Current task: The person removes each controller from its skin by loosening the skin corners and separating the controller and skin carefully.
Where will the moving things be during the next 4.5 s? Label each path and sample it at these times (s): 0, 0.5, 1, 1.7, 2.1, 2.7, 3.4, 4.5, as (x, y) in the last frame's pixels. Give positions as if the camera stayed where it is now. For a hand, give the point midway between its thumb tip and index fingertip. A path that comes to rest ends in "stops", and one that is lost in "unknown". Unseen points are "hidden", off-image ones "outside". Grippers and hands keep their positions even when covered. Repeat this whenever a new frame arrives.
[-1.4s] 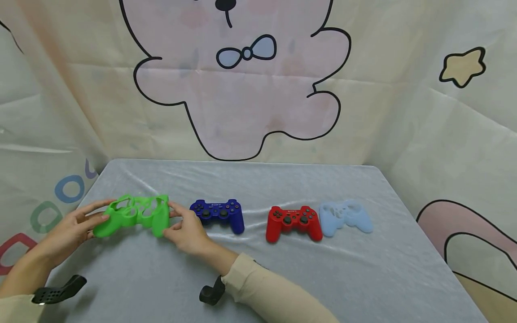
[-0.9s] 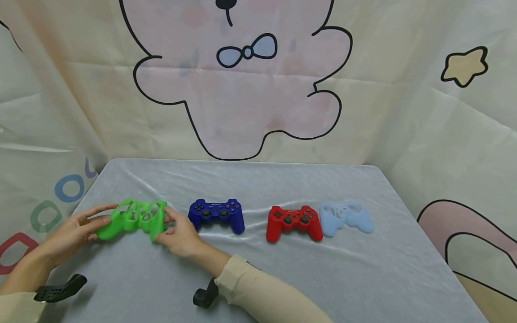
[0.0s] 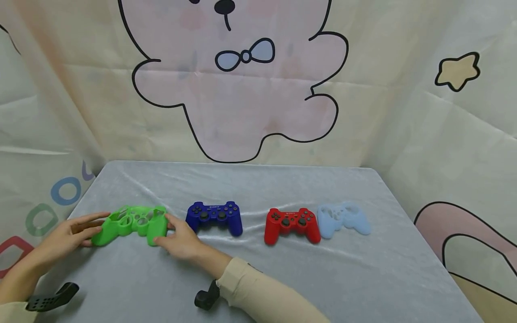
left hand: (108, 222) (102, 222) (95, 207) (143, 205) (178, 207) (191, 218) (184, 222) unknown
right hand: (160, 227) (162, 227) (179, 214) (228, 198) (239, 202) (240, 215) (234, 219) unknown

